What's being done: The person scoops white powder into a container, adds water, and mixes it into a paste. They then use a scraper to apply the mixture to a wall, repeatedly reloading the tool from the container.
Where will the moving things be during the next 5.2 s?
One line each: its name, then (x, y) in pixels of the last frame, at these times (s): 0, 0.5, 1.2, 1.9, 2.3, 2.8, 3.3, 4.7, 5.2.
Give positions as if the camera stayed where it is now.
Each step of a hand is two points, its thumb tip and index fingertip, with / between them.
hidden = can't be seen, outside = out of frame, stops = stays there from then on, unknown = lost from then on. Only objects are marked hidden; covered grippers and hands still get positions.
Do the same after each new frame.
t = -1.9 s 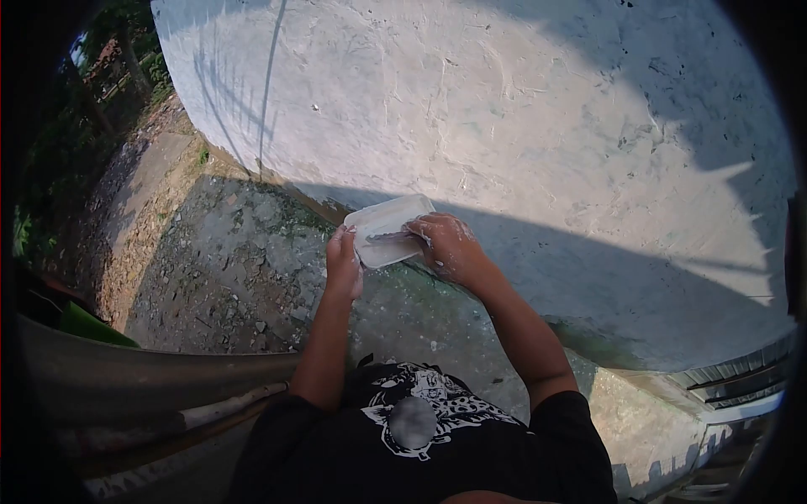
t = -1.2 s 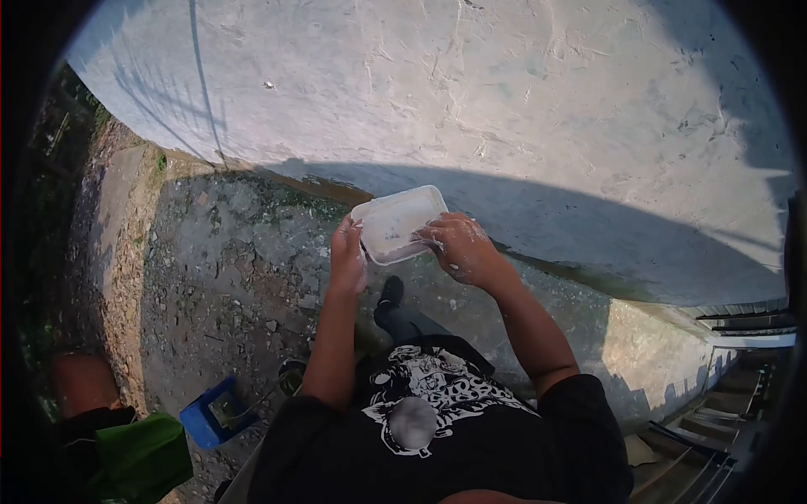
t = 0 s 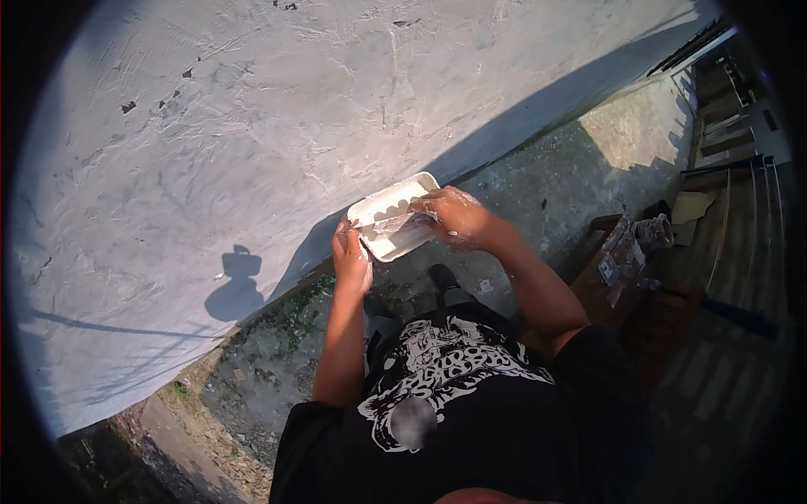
white rectangular plastic tub: (393, 217) (369, 238) (378, 254) (442, 245) (462, 245) (420, 243) (387, 251) (375, 254) (363, 270)
paste-covered red scraper: (395, 223) (370, 255) (416, 217) (490, 227) (507, 230) (473, 224) (411, 209) (411, 223) (414, 213)
left hand: (353, 224)/(359, 211) (333, 241)/(343, 227) (339, 249)/(346, 237) (409, 248)/(415, 235) (435, 243)/(438, 233) (395, 239)/(402, 235) (362, 249)/(369, 245) (351, 253)/(356, 249) (339, 272)/(342, 265)
right hand: (430, 224)/(415, 209) (402, 257)/(387, 239) (430, 227)/(427, 214) (498, 227)/(494, 218) (515, 229)/(512, 222) (477, 229)/(478, 225) (405, 222)/(411, 218) (411, 236)/(413, 231) (411, 221)/(414, 214)

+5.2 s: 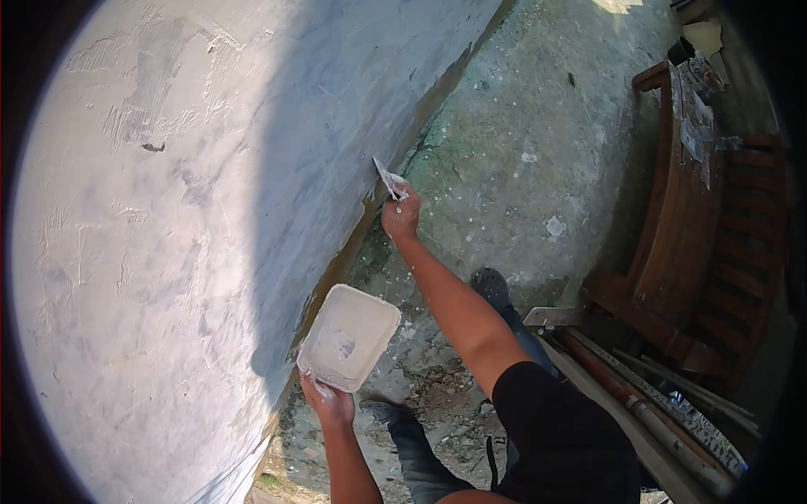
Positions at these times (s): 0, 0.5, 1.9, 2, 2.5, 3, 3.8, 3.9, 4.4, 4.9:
white rectangular plastic tub: (349, 338) (344, 343) (318, 356) (311, 356) hidden hidden hidden hidden hidden hidden
paste-covered red scraper: (390, 180) (393, 176) (356, 216) (367, 226) hidden hidden hidden hidden hidden hidden
left hand: (307, 370)/(309, 349) (301, 373)/(310, 353) (267, 390)/(277, 364) (250, 397)/(260, 369) unknown
right hand: (392, 197)/(390, 182) (393, 189)/(392, 184) (364, 229)/(361, 214) (374, 240)/(371, 216) unknown

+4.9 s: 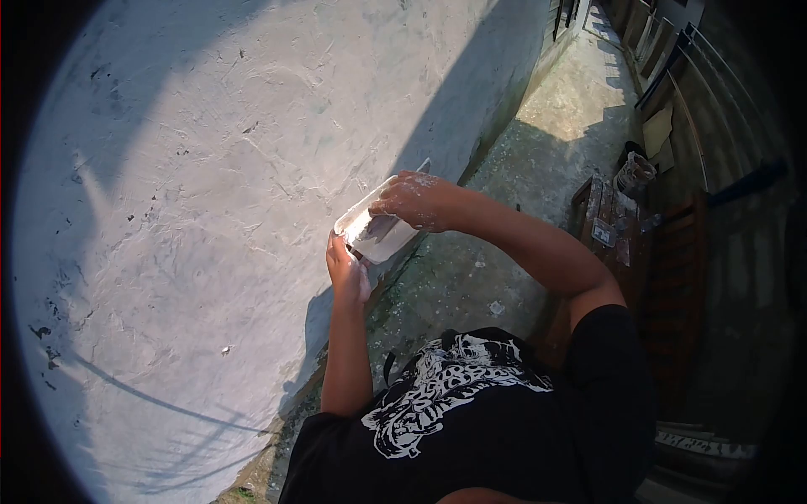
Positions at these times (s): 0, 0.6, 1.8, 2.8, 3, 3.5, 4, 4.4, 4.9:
white rectangular plastic tub: (378, 227) (389, 225) (388, 206) (454, 168) (477, 147) (482, 134) (494, 116) (502, 112) (505, 99)
paste-covered red scraper: (376, 226) (389, 224) (453, 168) (506, 156) (523, 141) (530, 121) (527, 102) (521, 97) (517, 100)
left hand: (341, 235)/(353, 224) (352, 234)/(366, 223) (345, 220)/(359, 211) (425, 163)/(434, 163) (450, 141)/(458, 142) (460, 128)/(465, 130) (476, 107)/(481, 112) (490, 102)/(492, 108) (494, 87)/(494, 93)
right hand: (402, 209)/(376, 209) (413, 212)/(387, 207) (468, 160)/(462, 156) (515, 157)/(513, 152) (530, 140)/(529, 138) (536, 123)/(533, 122) (531, 103)/(529, 103) (519, 97)/(519, 100) (519, 107)/(519, 103)

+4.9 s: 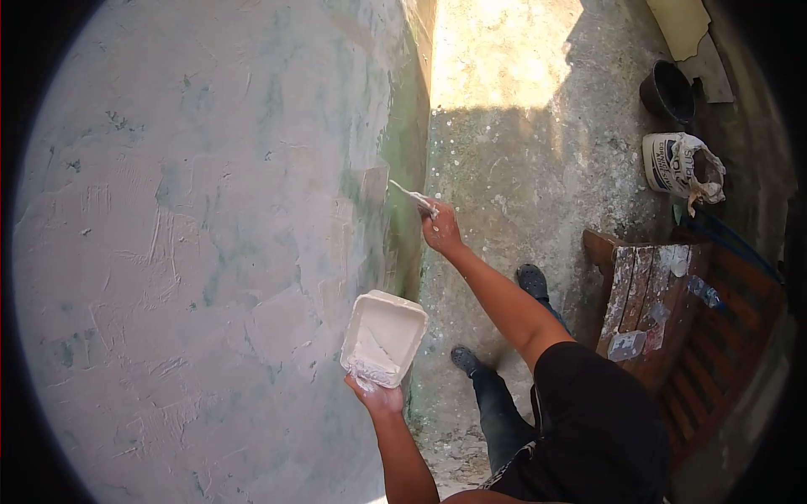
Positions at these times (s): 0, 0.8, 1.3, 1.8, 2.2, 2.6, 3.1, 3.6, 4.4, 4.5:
white rectangular plastic tub: (383, 338) (366, 339) (373, 340) (362, 342) (359, 358) (362, 365) (364, 365) (367, 370) stops
paste-covered red scraper: (412, 195) (376, 176) (406, 156) (392, 218) (366, 250) (375, 160) (402, 199) (381, 263) (395, 220) (408, 184)
left hand: (345, 369)/(355, 345) (330, 373)/(337, 345) (335, 374)/(344, 347) (328, 375)/(338, 347) (322, 390)/(331, 361) (324, 396)/(332, 368) (330, 396)/(338, 369) (330, 400)/(339, 374) (330, 405)/(341, 379) unknown
right hand: (427, 217)/(421, 202) (388, 200)/(385, 185) (414, 177)/(408, 160) (413, 235)/(403, 223) (385, 263)/(376, 254) (387, 183)/(381, 168) (411, 222)/(408, 206) (396, 286)/(389, 277) (405, 254)/(402, 236) (408, 209)/(410, 191)

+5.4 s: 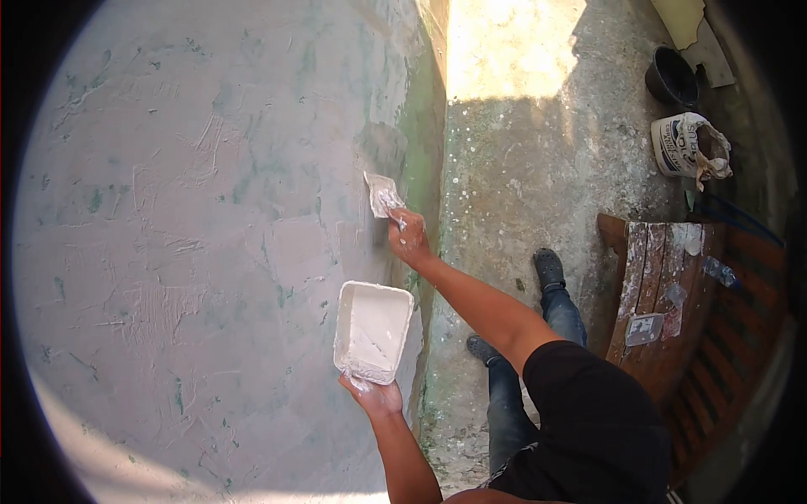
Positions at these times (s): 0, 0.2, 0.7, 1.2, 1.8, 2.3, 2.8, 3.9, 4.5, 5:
white rectangular plastic tub: (372, 331) (368, 327) (372, 348) (355, 460) outside outside outside outside outside outside
paste-covered red scraper: (383, 194) (394, 249) (373, 214) (436, 416) outside outside hidden outside outside outside
left hand: (340, 366)/(348, 341) (336, 367)/(342, 340) (342, 395)/(348, 367) (336, 485)/(332, 465) outside outside outside outside outside outside
right hand: (394, 222)/(390, 212) (409, 270)/(405, 264) (397, 236)/(391, 224) (465, 441)/(465, 400) outside outside unknown

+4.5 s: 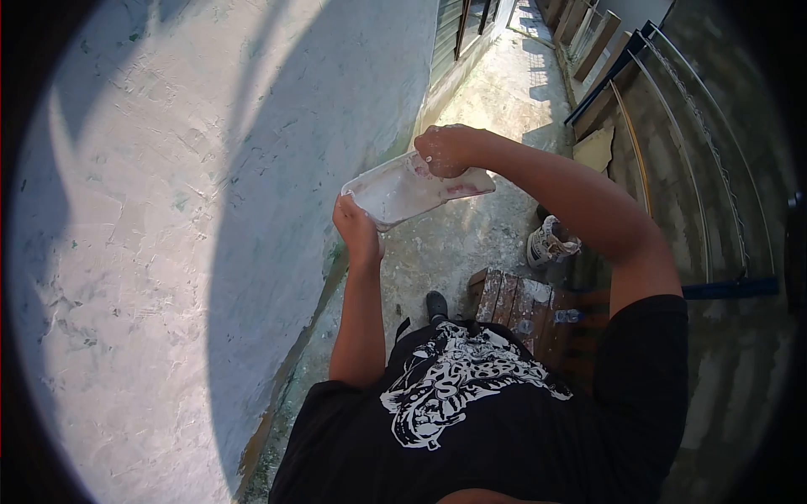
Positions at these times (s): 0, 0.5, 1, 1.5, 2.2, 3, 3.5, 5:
white rectangular plastic tub: (401, 190) (382, 199) (397, 180) (424, 129) (408, 142) (382, 176) (387, 188) (384, 197)
paste-covered red scraper: (454, 181) (420, 207) (441, 164) (493, 113) (460, 128) (386, 161) (405, 136) (390, 154)
left hand: (347, 194)/(362, 190) (360, 199)/(371, 195) (367, 180)/(375, 175) (393, 129)/(399, 127) (382, 142)/(387, 143) (364, 174)/(365, 177) (367, 189)/(370, 190) (367, 204)/(368, 201)
right hand: (430, 168)/(434, 160) (424, 187)/(424, 181) (446, 155)/(432, 152) (502, 112)/(495, 109) (467, 130)/(463, 131) (386, 168)/(385, 164) (406, 143)/(406, 137) (391, 165)/(390, 161)

